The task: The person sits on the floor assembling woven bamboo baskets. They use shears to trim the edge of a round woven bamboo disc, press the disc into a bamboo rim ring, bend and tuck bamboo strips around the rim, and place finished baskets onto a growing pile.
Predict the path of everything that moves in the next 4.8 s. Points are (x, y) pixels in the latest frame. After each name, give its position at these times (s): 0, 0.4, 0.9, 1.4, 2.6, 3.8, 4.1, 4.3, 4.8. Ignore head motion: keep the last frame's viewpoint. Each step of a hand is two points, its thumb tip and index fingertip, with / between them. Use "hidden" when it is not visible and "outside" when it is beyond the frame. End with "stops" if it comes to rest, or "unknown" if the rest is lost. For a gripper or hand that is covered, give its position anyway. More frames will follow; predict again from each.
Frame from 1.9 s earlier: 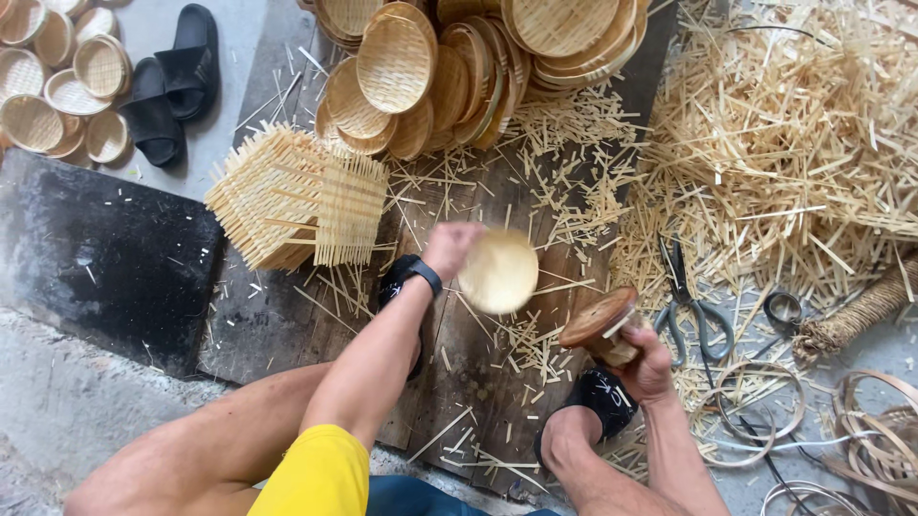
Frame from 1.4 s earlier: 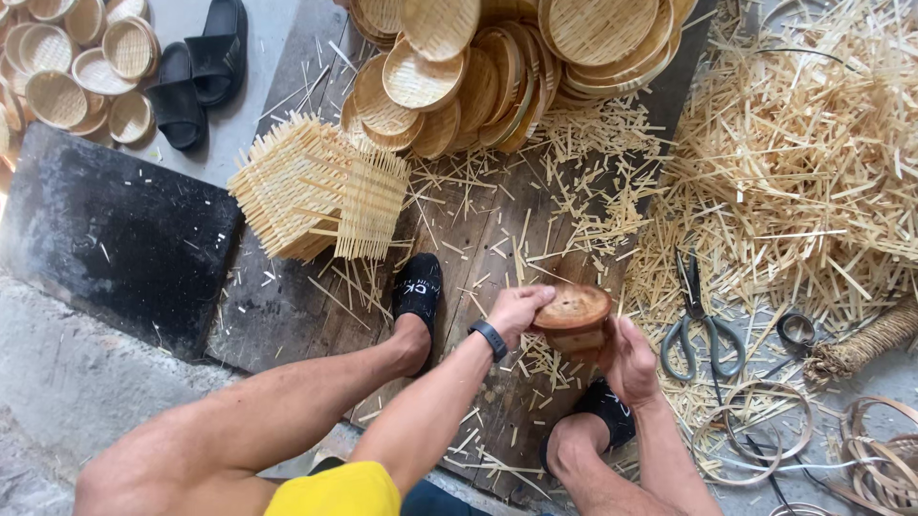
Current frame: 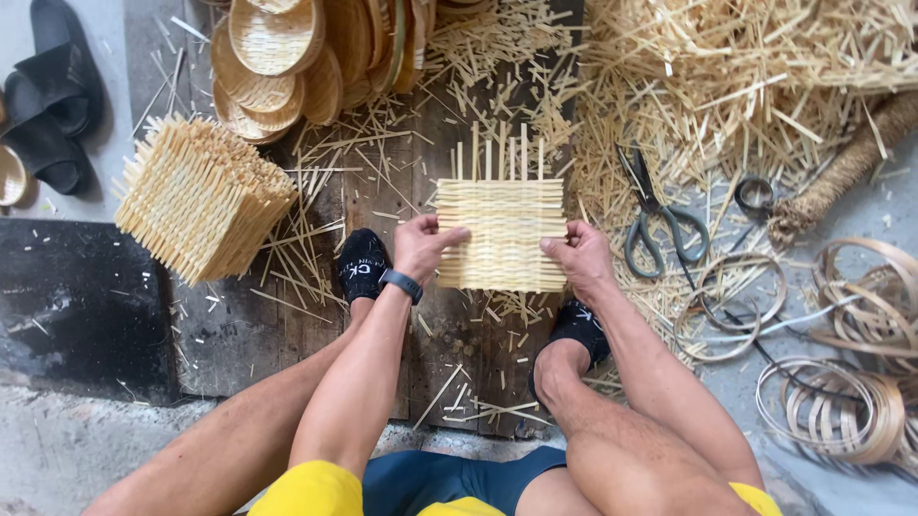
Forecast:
woven bamboo mat (basket base): (499, 234) (478, 257) (480, 265) (480, 265) (480, 265) (480, 267) (476, 257) stops
thin bamboo rim ring: (740, 292) (740, 292) (757, 329) outside (351, 424) (463, 301) (453, 288) (453, 291) (444, 293)
left hand: (461, 234)/(449, 223) (444, 256)/(434, 241) (430, 241)/(389, 210) (565, 253)/(588, 306) (372, 229)/(370, 264) (441, 256)/(434, 249) (437, 248)/(428, 239) (440, 251)/(431, 242) (473, 222)/(473, 206)
right hand: (541, 243)/(549, 232) (560, 270)/(573, 261) (680, 342)/(673, 324) (596, 350)/(598, 340) (494, 270)/(478, 277) (517, 259)/(525, 250) (512, 249)/(523, 239) (515, 255)/(526, 245) (496, 273)/(499, 294)

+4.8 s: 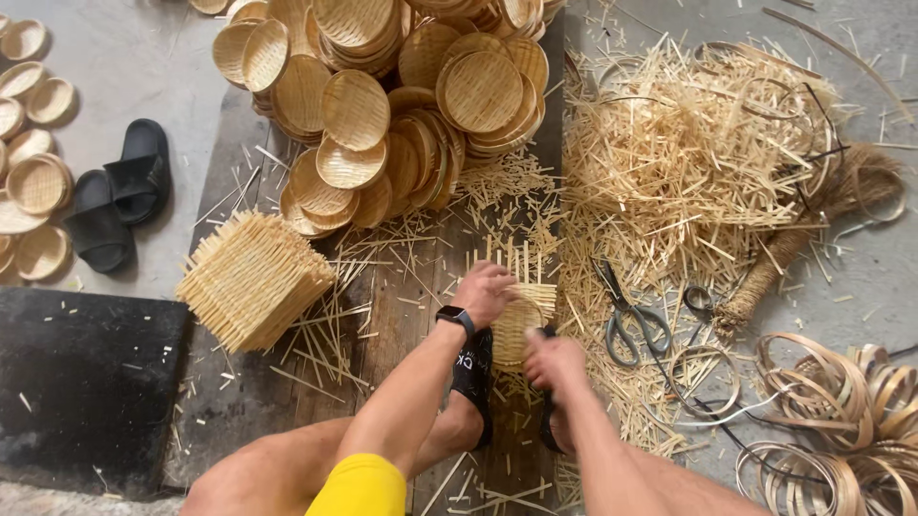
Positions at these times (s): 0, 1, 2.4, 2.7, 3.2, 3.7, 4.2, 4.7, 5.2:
large metal shears: (624, 311) (624, 311) (633, 319) (617, 331) (587, 320) (579, 313) (576, 311) (573, 305) (584, 309)
woven bamboo mat (basket base): (516, 321) (508, 306) (545, 298) (543, 308) (542, 310) (537, 306) (527, 290) stops
thin bamboo rim ring: (514, 328) (508, 310) hidden hidden hidden hidden hidden hidden hidden
left hand: (515, 291)/(513, 281) (522, 259)/(512, 270) (550, 324)/(550, 287) (543, 336)/(548, 288) (537, 331)/(530, 290) (521, 331)/(537, 292) (533, 316)/(529, 285) (526, 322)/(533, 284) (531, 327)/(541, 297)
right hand: (529, 337)/(529, 358) (532, 290)/(535, 297) (632, 336)/(640, 333) (614, 349)/(636, 346) (614, 322)/(624, 315) (597, 322)/(618, 309) (587, 324)/(611, 311) (598, 310)/(610, 307) (605, 309)/(617, 308)

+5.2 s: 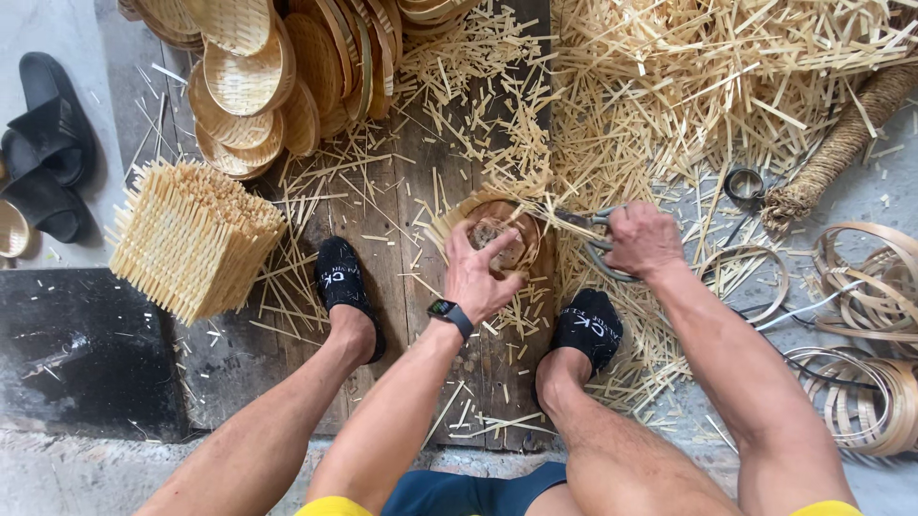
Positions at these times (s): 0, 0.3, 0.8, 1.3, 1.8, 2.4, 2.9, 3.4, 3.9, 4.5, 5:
round wooden mold with handle: (498, 241) (505, 243) (512, 244) (538, 266) (538, 266) (538, 266) (526, 229) (517, 245) (517, 247) (516, 247) (509, 251)
large metal shears: (585, 225) (588, 225) (588, 229) (661, 196) (664, 206) (664, 206) (662, 219) (592, 245) (580, 232) (588, 232) (590, 230)
woven bamboo mat (basket base): (492, 229) (498, 230) (502, 227) (502, 222) (528, 243) (527, 249) (516, 216) (515, 238) (515, 242) (514, 247) (508, 251)
left hand: (505, 272)/(514, 236) (519, 272)/(527, 245) (506, 283)/(531, 260) (490, 219)/(463, 197) (516, 243)/(508, 233) (507, 245)/(484, 210) (518, 257)/(513, 219) (523, 266)/(521, 227) (508, 268)/(530, 232) (489, 264)/(527, 226) (493, 277)/(530, 244)
right hand: (607, 230)/(623, 227) (609, 243)/(620, 228) (618, 237)/(630, 235) (623, 232)/(651, 202) (555, 251)/(558, 248) (587, 237)/(584, 239) (663, 252)/(682, 233) (590, 270)/(630, 250) (607, 252)/(629, 232) (621, 241)/(634, 238) (629, 237)/(636, 241)

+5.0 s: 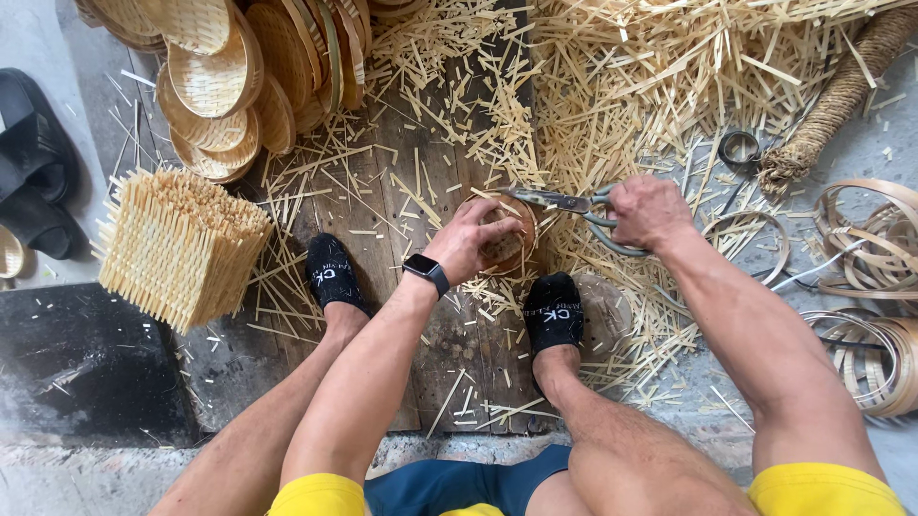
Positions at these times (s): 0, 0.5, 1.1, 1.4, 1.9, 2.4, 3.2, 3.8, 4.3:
round wooden mold with handle: (501, 234) (521, 247) (521, 247) (522, 253) (516, 238) (517, 232) (543, 225) (504, 222) (476, 216)
large metal shears: (582, 205) (653, 174) stops
woven bamboo mat (basket base): (501, 234) (520, 243) (523, 246) (522, 253) (516, 239) (493, 227) (405, 199) (122, 56) (122, 56)
left hand: (487, 260)/(521, 225) (488, 213)/(477, 194) (502, 222)/(495, 210) (486, 258)/(483, 259) (484, 245)/(482, 238) (486, 220)/(483, 206) (361, 156)/(393, 183) (473, 208)/(478, 206) (218, 251)/(134, 201)
right hand: (624, 210)/(631, 213) (593, 219)/(607, 207) (539, 219)/(545, 214) (556, 256)/(557, 253) (556, 249)/(552, 248) (514, 258)/(533, 213) (560, 220)/(540, 202) (533, 201)/(510, 201) (523, 212)/(515, 214)

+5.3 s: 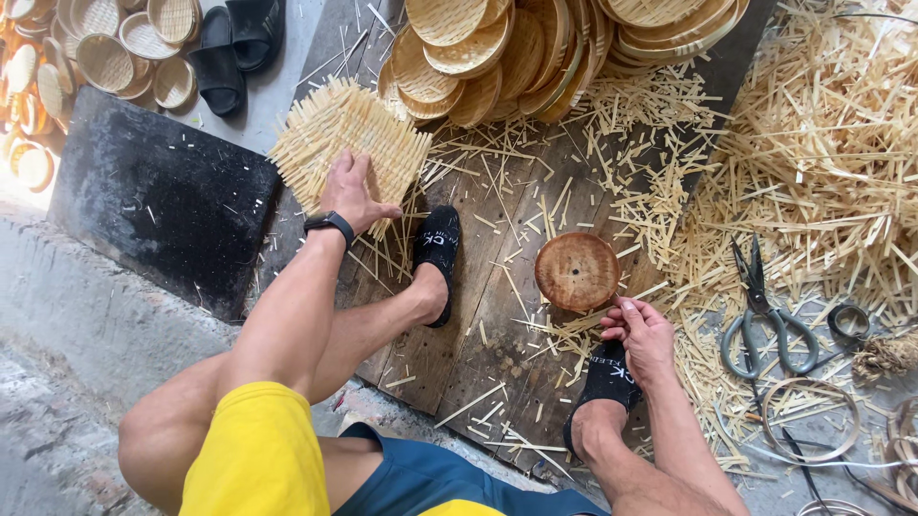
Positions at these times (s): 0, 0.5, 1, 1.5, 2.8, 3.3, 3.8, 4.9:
square woven bamboo mat: (359, 148) (368, 153) (581, 258) (565, 281) (536, 297) stops
thin bamboo rim ring: (809, 420) (809, 420) (809, 420) (809, 420) (740, 370) outside (557, 475) (544, 313)
square woven bamboo mat: hidden (324, 147) (331, 177) stops
left hand: (398, 216)/(363, 152) (332, 172)/(349, 137) (531, 291)/(580, 279) (527, 273)/(511, 238) (614, 313)/(624, 317) (604, 359)/(629, 389) (551, 299)/(545, 360) (518, 251)/(521, 255)
right hand: (627, 301)/(617, 298) (627, 302)/(617, 299) (651, 292)/(627, 288) (599, 293)/(607, 283) (694, 417)/(684, 407) (601, 448)/(612, 435) (550, 369)/(563, 363) (601, 316)/(603, 308)

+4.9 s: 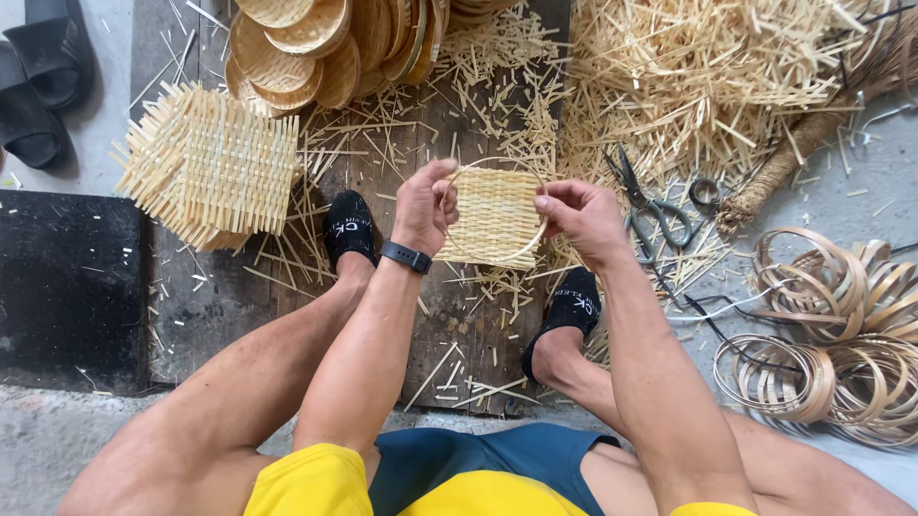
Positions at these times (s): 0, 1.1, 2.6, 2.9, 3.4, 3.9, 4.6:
round wooden mold with handle: hidden hidden hidden hidden (501, 204) (518, 193) (517, 187)
large metal shears: (643, 205) (643, 205) (643, 205) (643, 205) (643, 205) (638, 200) (615, 219)
square woven bamboo mat: (491, 218) (481, 217) (488, 211) (486, 207) (508, 206) (522, 194) (525, 186)
left hand: (452, 168)/(454, 173) (445, 209)/(439, 201) (490, 172)/(485, 174) (498, 160)/(489, 169) (480, 227)/(489, 235) (539, 209)/(518, 166) (528, 214)/(519, 178)
right hand: (538, 201)/(537, 196) (518, 215)/(521, 210) (502, 233)/(498, 243) (508, 183)/(512, 191) (742, 209)/(765, 195) (650, 229)/(671, 203) (598, 215)/(595, 228)

